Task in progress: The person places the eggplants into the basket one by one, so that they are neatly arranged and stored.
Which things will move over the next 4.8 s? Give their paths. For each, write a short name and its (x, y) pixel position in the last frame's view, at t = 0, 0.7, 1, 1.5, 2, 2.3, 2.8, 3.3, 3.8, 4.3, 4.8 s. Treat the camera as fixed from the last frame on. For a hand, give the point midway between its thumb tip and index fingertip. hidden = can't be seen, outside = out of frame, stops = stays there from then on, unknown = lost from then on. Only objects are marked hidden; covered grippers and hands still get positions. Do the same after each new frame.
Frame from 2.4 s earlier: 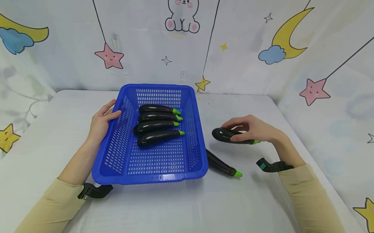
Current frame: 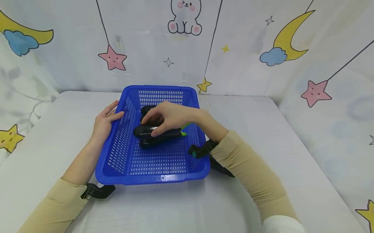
dark purple eggplant with green stem: (155, 131) (156, 147) (156, 148) (157, 149) (156, 149) stops
right hand: (147, 130) (147, 147) (150, 150) (151, 152) (150, 149) (149, 148) (150, 145) (154, 141) (167, 133) (187, 128) (209, 129)

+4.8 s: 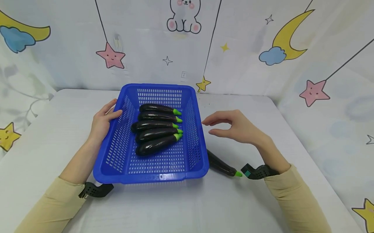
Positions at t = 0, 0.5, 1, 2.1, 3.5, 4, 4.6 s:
dark purple eggplant with green stem: (219, 164) (219, 164) (219, 164) (219, 162) (218, 153) (225, 140) (214, 125)
right hand: (208, 128) (215, 137) (216, 148) (212, 160) (217, 153) (227, 140) (216, 125)

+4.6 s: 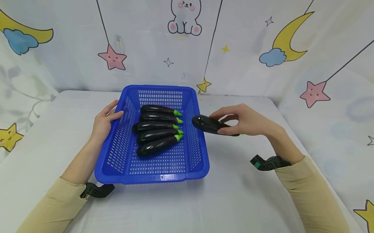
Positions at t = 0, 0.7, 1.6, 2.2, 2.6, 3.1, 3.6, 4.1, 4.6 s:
dark purple eggplant with green stem: (214, 126) (195, 123) (169, 126) (157, 129) (154, 131) (151, 143) (151, 154) (151, 164) (155, 166)
right hand: (216, 126) (197, 124) (171, 127) (158, 127) (154, 130) (150, 141) (148, 154) (149, 161) (151, 164)

